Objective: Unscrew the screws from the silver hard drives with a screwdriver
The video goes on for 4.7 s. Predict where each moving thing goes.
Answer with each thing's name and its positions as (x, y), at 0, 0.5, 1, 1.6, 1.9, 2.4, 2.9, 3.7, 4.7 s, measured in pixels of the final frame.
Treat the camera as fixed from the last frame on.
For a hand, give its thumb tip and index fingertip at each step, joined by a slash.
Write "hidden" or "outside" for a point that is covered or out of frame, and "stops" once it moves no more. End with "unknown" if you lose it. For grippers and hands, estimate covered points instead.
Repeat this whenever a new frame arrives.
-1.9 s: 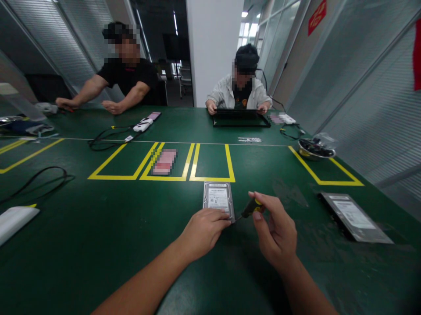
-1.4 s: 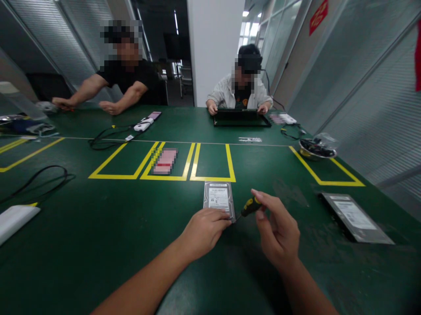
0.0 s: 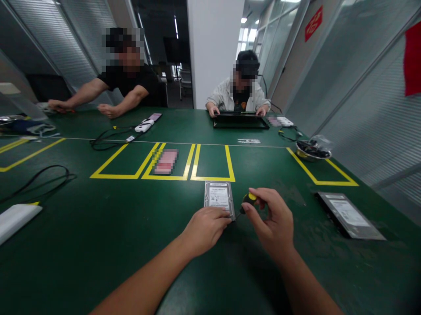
black and yellow screwdriver: (247, 202) (263, 192) (244, 192) (238, 184) stops
left hand: (225, 225)/(234, 222) (226, 226)/(234, 221) (225, 227)/(234, 221) (200, 194)/(199, 192) (207, 198)/(204, 193) (209, 202)/(206, 195) (201, 194)/(194, 184) (201, 193)/(197, 185) (200, 202)/(200, 212)
right hand: (247, 204)/(250, 191) (261, 191)/(269, 186) (245, 201)/(245, 199) (228, 204)/(227, 185) (223, 208)/(226, 185) (218, 212)/(226, 183) (207, 215)/(217, 182) (208, 214)/(216, 190) (212, 206)/(219, 183)

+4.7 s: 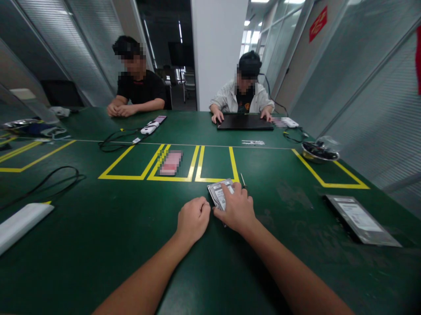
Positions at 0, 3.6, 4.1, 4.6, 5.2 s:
silver hard drive with white label: (224, 199) hidden hidden (362, 221) (364, 228)
left hand: (205, 203)/(205, 213) (217, 214)/(213, 222) stops

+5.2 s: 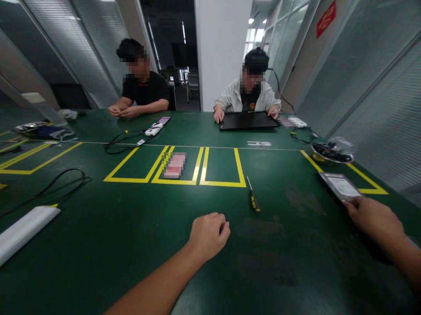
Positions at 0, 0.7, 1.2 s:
silver hard drive with white label: (385, 238) (387, 247) (387, 247)
left hand: (226, 223)/(222, 230) (233, 229)/(227, 235) (232, 228)/(227, 234)

